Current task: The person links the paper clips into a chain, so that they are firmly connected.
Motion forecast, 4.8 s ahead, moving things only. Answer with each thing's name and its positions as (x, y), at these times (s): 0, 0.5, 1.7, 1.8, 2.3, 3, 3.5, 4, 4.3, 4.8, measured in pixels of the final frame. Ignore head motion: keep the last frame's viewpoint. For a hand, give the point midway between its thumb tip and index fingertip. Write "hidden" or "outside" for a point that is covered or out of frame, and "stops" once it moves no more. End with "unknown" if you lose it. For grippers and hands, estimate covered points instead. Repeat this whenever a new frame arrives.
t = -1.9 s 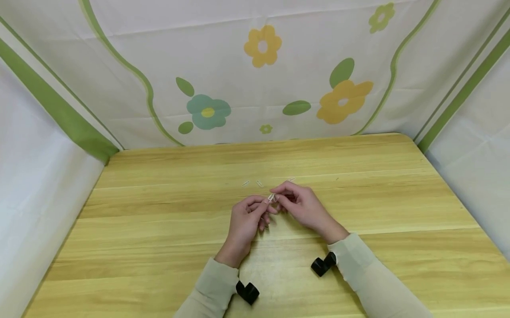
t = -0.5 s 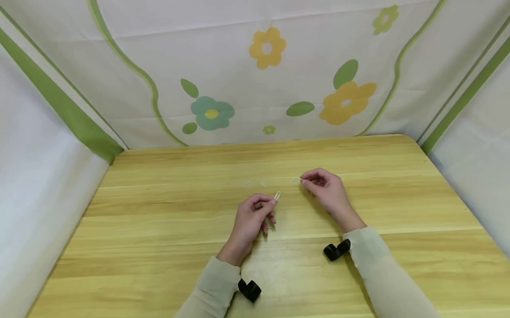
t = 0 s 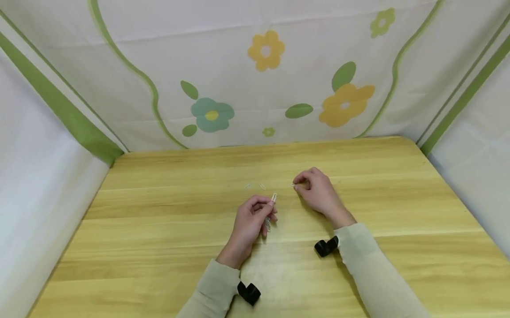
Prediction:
white paper clip chain: (270, 212) (271, 213) (273, 206) (272, 206) (273, 204) (273, 199) (269, 206) stops
white paper clip: (294, 185) (288, 192) (285, 188) (284, 188) (279, 189) (278, 185) (276, 189) (278, 187) (276, 190) hidden
right hand: (295, 186) (291, 193) (284, 186) (284, 187) (280, 187) (280, 185) (277, 190) (280, 186) (279, 190) (277, 188)

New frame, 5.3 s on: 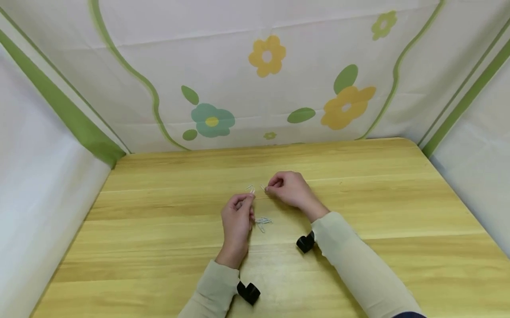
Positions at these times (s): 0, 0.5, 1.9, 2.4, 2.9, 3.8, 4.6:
white paper clip chain: (260, 221) (255, 219) (263, 206) stops
white paper clip: (265, 189) (263, 187) (287, 190) (285, 188) (284, 188) (284, 191) (280, 191)
left hand: (254, 197) (245, 196) (266, 200) stops
right hand: (268, 189) (266, 189) (286, 189) (283, 187) (283, 188) (284, 191) (281, 191)

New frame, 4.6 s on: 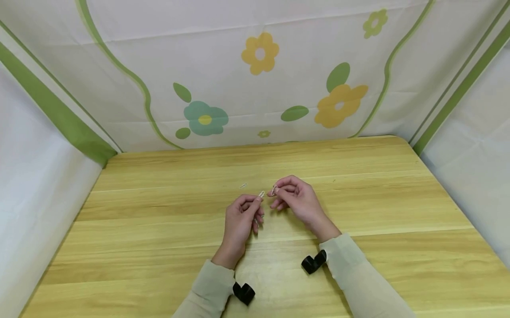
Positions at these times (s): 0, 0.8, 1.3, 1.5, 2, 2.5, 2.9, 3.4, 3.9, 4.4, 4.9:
white paper clip chain: (259, 206) (263, 205) (263, 205) (264, 206) (265, 206) (264, 207) (264, 212) (263, 214) (255, 219) (237, 216) (249, 217)
white paper clip: (243, 185) (243, 185) (243, 185) (243, 185) (243, 185) (243, 185) (243, 185) (243, 185) (243, 185) (243, 188) (261, 186)
left hand: (262, 200) (266, 202) (267, 203) (268, 205) (268, 206) (268, 205) (264, 202) (266, 195) (248, 195) (212, 189) (242, 193)
right hand: (275, 189) (272, 192) (270, 193) (271, 193) (273, 195) (270, 198) (267, 197) (273, 186) (258, 184) (243, 188) (261, 187)

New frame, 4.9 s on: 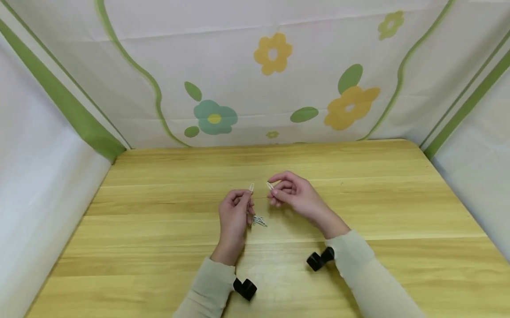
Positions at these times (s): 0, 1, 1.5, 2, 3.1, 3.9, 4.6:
white paper clip chain: (257, 217) (270, 204) (274, 205) stops
white paper clip: (270, 186) (282, 195) (292, 187) (293, 187) (289, 194) (288, 194) (284, 196)
left hand: (250, 193) (272, 199) (275, 201) (276, 201) (277, 202) stops
right hand: (269, 188) (285, 196) (294, 186) (290, 185) (288, 191) (287, 193) (285, 194)

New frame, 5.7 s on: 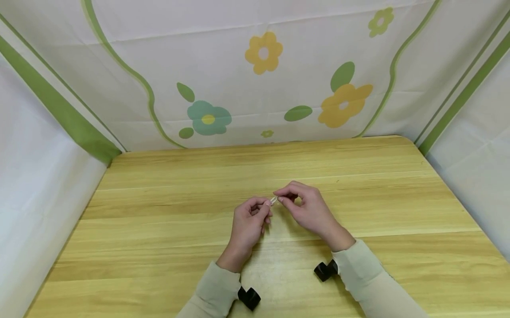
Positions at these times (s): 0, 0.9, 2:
white paper clip chain: (272, 205) (284, 207) (301, 191)
left hand: (272, 205) (284, 204) (286, 160)
right hand: (277, 199) (286, 199) (352, 171)

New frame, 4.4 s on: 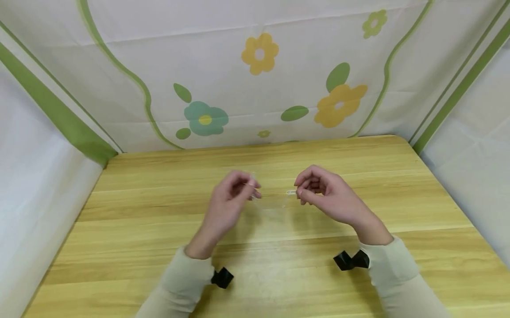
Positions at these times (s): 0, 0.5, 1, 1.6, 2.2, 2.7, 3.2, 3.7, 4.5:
white paper clip chain: (273, 205) (281, 199) (285, 196) (286, 200) (283, 197) (282, 202) (286, 195) (284, 196) (279, 204)
left hand: (254, 183) (283, 191) (285, 191) (287, 195) (279, 189) (261, 180) (288, 191) (283, 190) (276, 191)
right hand: (299, 190) (294, 189) (293, 186) (291, 200) (297, 184) (315, 174) (297, 181) (288, 185) (294, 182)

